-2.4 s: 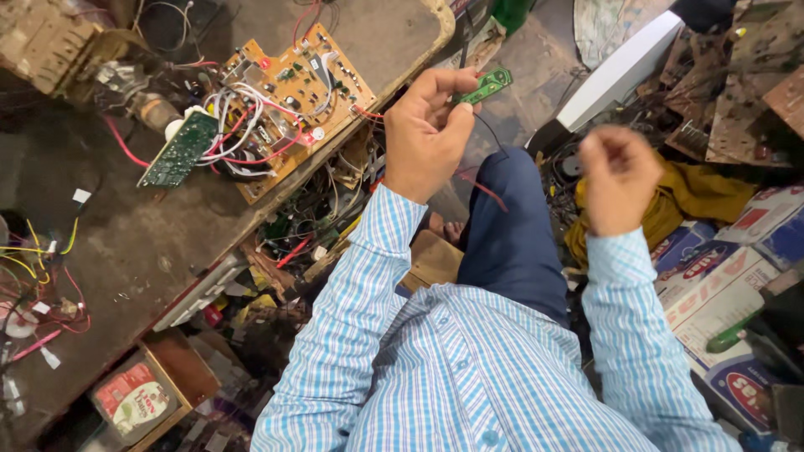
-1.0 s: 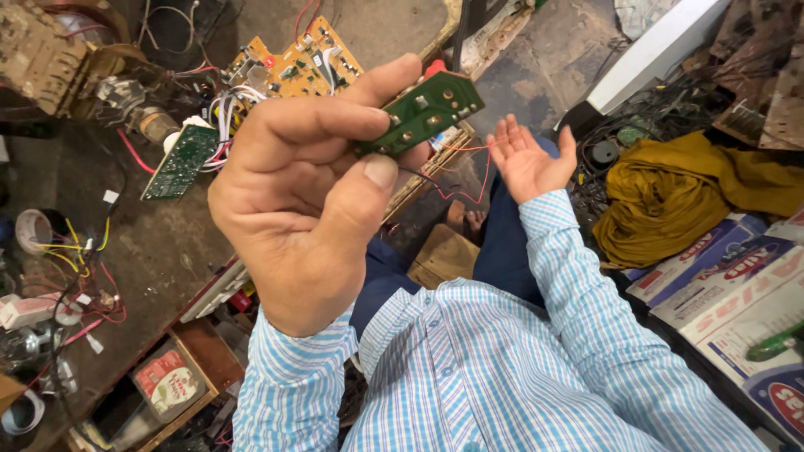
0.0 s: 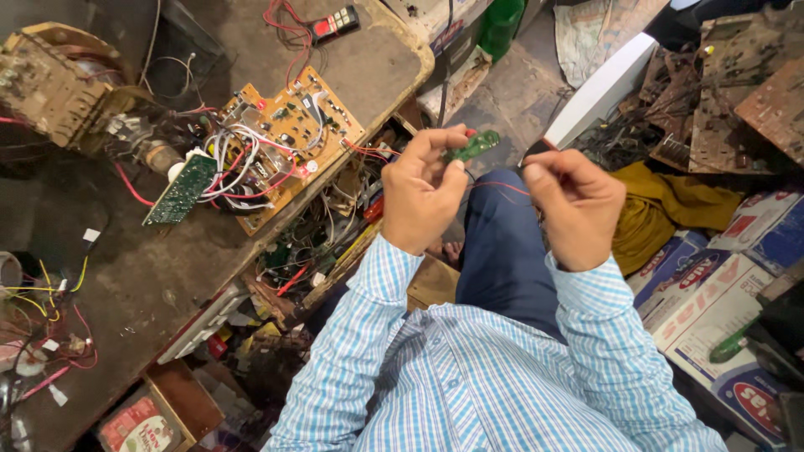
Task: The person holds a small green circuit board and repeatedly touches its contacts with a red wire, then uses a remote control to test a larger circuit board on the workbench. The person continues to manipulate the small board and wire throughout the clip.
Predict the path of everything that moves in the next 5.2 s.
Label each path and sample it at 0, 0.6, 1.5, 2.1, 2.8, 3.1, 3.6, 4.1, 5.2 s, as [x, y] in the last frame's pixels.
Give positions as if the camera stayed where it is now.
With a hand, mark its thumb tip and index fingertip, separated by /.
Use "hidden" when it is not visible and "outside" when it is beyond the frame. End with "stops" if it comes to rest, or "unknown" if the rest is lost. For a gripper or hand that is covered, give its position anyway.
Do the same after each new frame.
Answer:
small green circuit board: [474, 146] [471, 160] [473, 159] [455, 146] [466, 144] [473, 141] [454, 87] [482, 66] [462, 101]
red and black wire lead: [502, 186] [480, 168] [482, 185] [471, 169] [469, 166] [468, 167] [448, 160] [458, 165] [481, 220]
left hand: [459, 161]/[461, 134] [457, 175]/[444, 131] [462, 175]/[449, 123] [442, 166]/[430, 113] [453, 167]/[447, 117] [451, 161]/[456, 138] [436, 101]/[439, 84] [466, 83]/[469, 65] [444, 118]/[446, 98]
right hand: [533, 171]/[530, 164] [475, 176]/[481, 164] [471, 183]/[478, 168] [474, 189]/[484, 192] [471, 186]/[484, 196] [474, 189]/[486, 197] [555, 161]/[566, 151] [442, 167]/[432, 170] [515, 210]/[502, 206]

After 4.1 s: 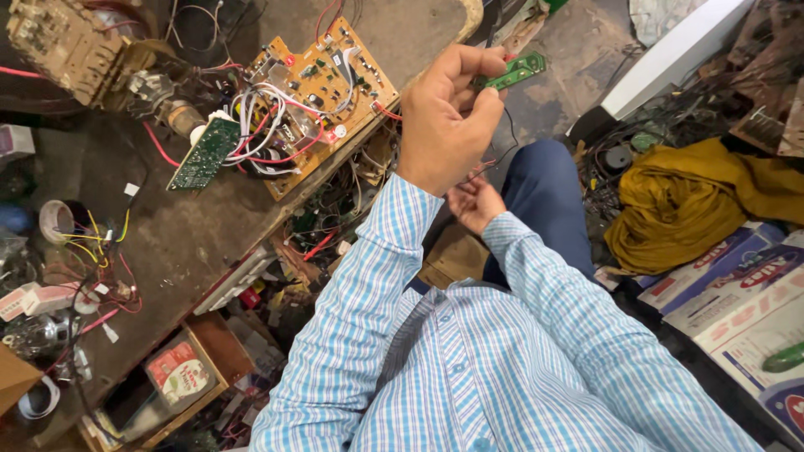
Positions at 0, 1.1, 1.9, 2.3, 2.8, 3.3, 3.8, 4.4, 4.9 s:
small green circuit board: [511, 73] [482, 116] [436, 205] [427, 210] [428, 212] [424, 203] [427, 191] [436, 178] [430, 185]
red and black wire lead: [482, 167] [494, 249] [355, 381] [345, 373] [332, 372] [365, 339] [366, 319] [341, 343] [349, 338]
left hand: [491, 92]/[495, 71] [461, 133]/[464, 112] [418, 224]/[407, 171] [412, 227]/[400, 170] [410, 228]/[398, 172] [406, 222]/[394, 165] [406, 207]/[422, 169] [402, 197]/[427, 154] [410, 205]/[425, 162]
right hand: [468, 162]/[456, 165] [539, 228]/[526, 221] [450, 255]/[455, 238] [436, 256]/[443, 243] [429, 261]/[431, 250] [444, 243]/[453, 233] [440, 273]/[440, 263] [433, 246]/[442, 239] [442, 229]/[462, 221]

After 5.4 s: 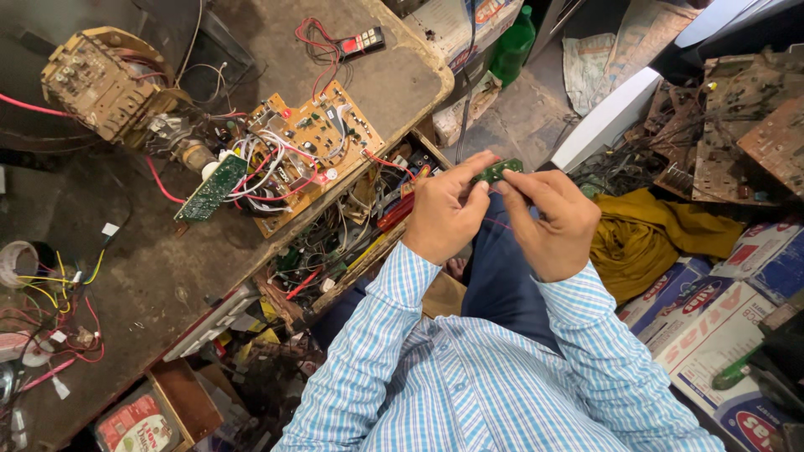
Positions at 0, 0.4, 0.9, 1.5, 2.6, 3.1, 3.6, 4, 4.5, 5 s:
small green circuit board: [500, 171] [506, 171] [472, 172] [476, 169] [399, 149] [430, 148] [437, 149] [440, 151] [442, 152] [463, 174]
red and black wire lead: [499, 222] [497, 223] [371, 179] [378, 177] [338, 151] [361, 153] [367, 154] [367, 155] [368, 155] [358, 128]
black wired remote control with red LED: [359, 44] [359, 44] [359, 44] [359, 44] [345, 22] [380, 25] [382, 25] [385, 31] stops
left hand: [483, 184]/[492, 158] [485, 185]/[496, 157] [460, 189]/[466, 149] [463, 183]/[468, 147] [382, 164]/[396, 139] [415, 161]/[427, 138] [423, 161]/[435, 139] [424, 163]/[436, 141] [428, 164]/[441, 141] [446, 189]/[457, 167]
right hand: [504, 185]/[511, 171] [499, 191]/[500, 172] [473, 190]/[467, 174] [477, 187]/[477, 169] [314, 18]/outside outside outside [356, 20]/outside [375, 14]/outside [371, 21]/outside

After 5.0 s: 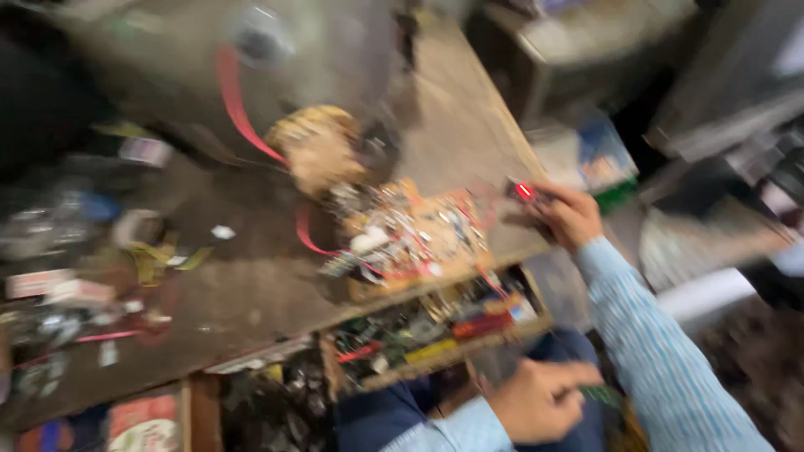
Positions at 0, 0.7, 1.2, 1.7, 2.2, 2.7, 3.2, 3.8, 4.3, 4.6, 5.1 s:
small green circuit board: [598, 393] hidden hidden hidden [581, 388] [602, 415] hidden hidden hidden hidden hidden
red and black wire lead: [498, 291] [502, 333] [501, 336] [502, 336] [504, 347] [506, 358] [505, 338] stops
left hand: [574, 398]/[592, 381] [567, 382]/[584, 372] [574, 391]/[589, 375] [574, 390]/[588, 374] [577, 399]/[590, 382] [582, 418]/[603, 398] [579, 395]/[595, 387] [574, 388]/[589, 379] [578, 379]/[596, 381] [578, 382]/[596, 381] [573, 385]/[591, 380]
right hand: [543, 204]/[528, 178] [534, 206]/[522, 181] [535, 205]/[523, 182] [534, 207]/[523, 182] [532, 210]/[521, 186] [556, 206]/[527, 183] [541, 206]/[525, 187] [536, 203]/[520, 186] [535, 204]/[519, 188] [535, 205]/[519, 189] [525, 200]/[513, 189]

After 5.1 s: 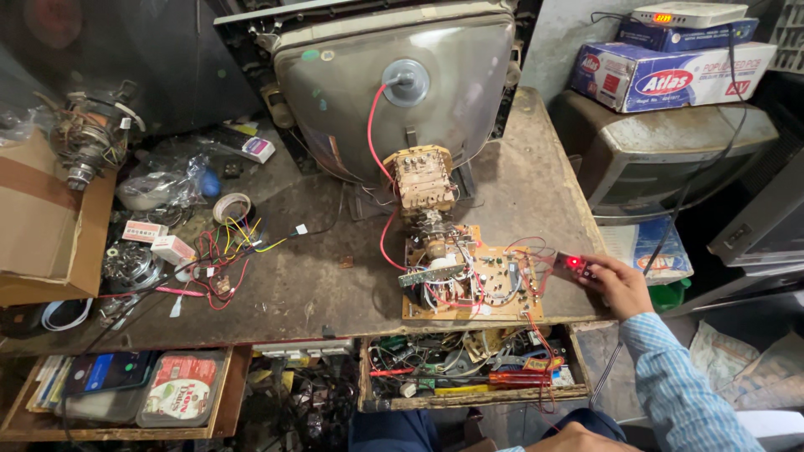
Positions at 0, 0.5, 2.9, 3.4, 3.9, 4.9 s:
small green circuit board: hidden [655, 447] hidden hidden hidden outside
red and black wire lead: [548, 395] [557, 393] hidden hidden hidden outside
black wired remote control with red LED: [577, 265] [575, 283] stops
left hand: outside [624, 449]/[642, 440] [75, 430]/[37, 401] [37, 416]/outside [151, 426]/[111, 406] [585, 407]/[561, 387]
right hand: [592, 264]/[582, 251] [704, 379]/[689, 384] unknown

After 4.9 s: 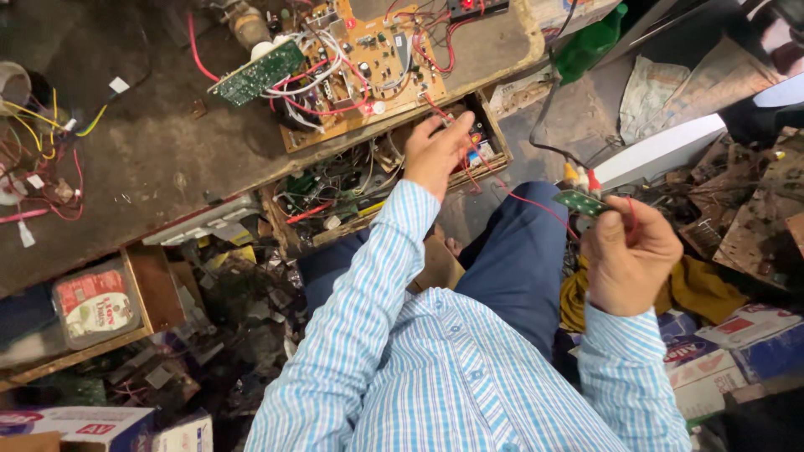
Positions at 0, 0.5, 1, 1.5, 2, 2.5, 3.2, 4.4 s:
small green circuit board: [582, 202] [472, 150] [457, 142] [457, 142] [457, 142] [457, 142] [472, 132] [515, 181]
red and black wire lead: [538, 206] [460, 232] [435, 228] [445, 215] [476, 241] [493, 214] [542, 176] [558, 208]
left hand: [464, 116]/[446, 112] [422, 212]/[431, 207] [399, 203]/[411, 202] [397, 157]/[412, 151] [472, 250]/[474, 219] [473, 228]/[467, 228] [475, 149]/[460, 102] [505, 190]/[512, 162]
right hand: [608, 215]/[609, 203] [489, 163]/[492, 148] [459, 177]/[477, 148] [476, 258]/[463, 244] [506, 246]/[500, 228] [526, 208]/[497, 190] [551, 167]/[528, 168] [527, 195]/[530, 190]

